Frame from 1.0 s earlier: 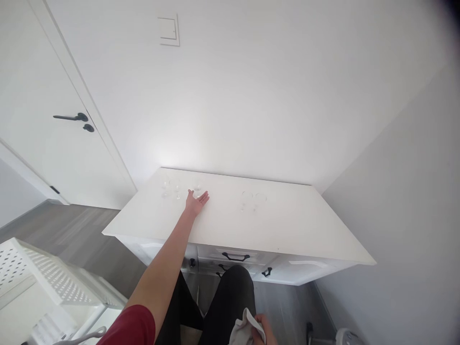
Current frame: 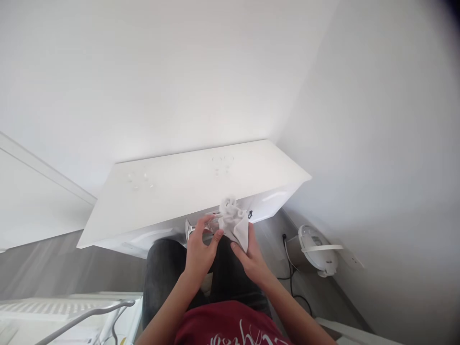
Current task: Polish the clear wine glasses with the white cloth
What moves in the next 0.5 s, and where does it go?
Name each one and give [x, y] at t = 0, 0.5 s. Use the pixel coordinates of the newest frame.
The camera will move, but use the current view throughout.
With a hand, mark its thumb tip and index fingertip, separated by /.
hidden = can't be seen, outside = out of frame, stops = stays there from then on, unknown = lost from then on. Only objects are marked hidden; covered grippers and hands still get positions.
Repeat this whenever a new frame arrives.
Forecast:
white cloth: [234, 221] [222, 265]
clear wine glass: [206, 228] [190, 256]
left hand: [221, 228]/[216, 217] [206, 253]/[205, 250]
right hand: [232, 242]/[237, 220] [219, 293]/[217, 247]

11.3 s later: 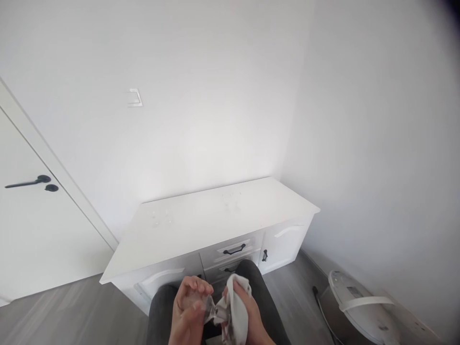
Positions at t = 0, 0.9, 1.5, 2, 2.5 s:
white cloth: [237, 307] [252, 240] [256, 218] [250, 207] [248, 205]
clear wine glass: [203, 308] [227, 323] [256, 205] [247, 199] [245, 199]
left hand: [197, 299]/[195, 288] [232, 310]/[231, 302] [220, 302]/[218, 308] unknown
right hand: [234, 277]/[228, 291] [219, 338]/[216, 326] [247, 209]/[251, 211] [243, 203]/[248, 202] [244, 207]/[247, 206]

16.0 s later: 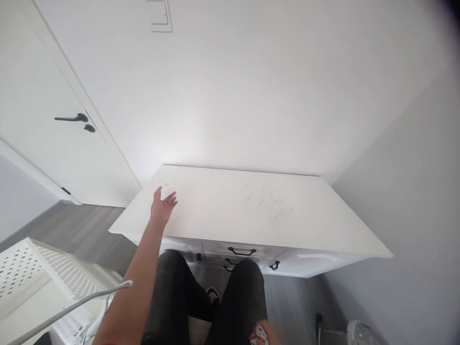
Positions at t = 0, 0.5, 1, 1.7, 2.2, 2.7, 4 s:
white cloth: hidden hidden hidden [209, 315] [199, 320] [208, 290] [201, 287]
clear wine glass: [167, 187] [169, 182] [215, 269] [201, 274] [203, 279] [210, 273] [200, 288]
left hand: [161, 190]/[164, 189] [163, 181]/[171, 181] [212, 267]/[216, 257] [186, 293]/[198, 269] [193, 296]/[199, 272] [195, 277]/[202, 267] [202, 294]/[205, 296]

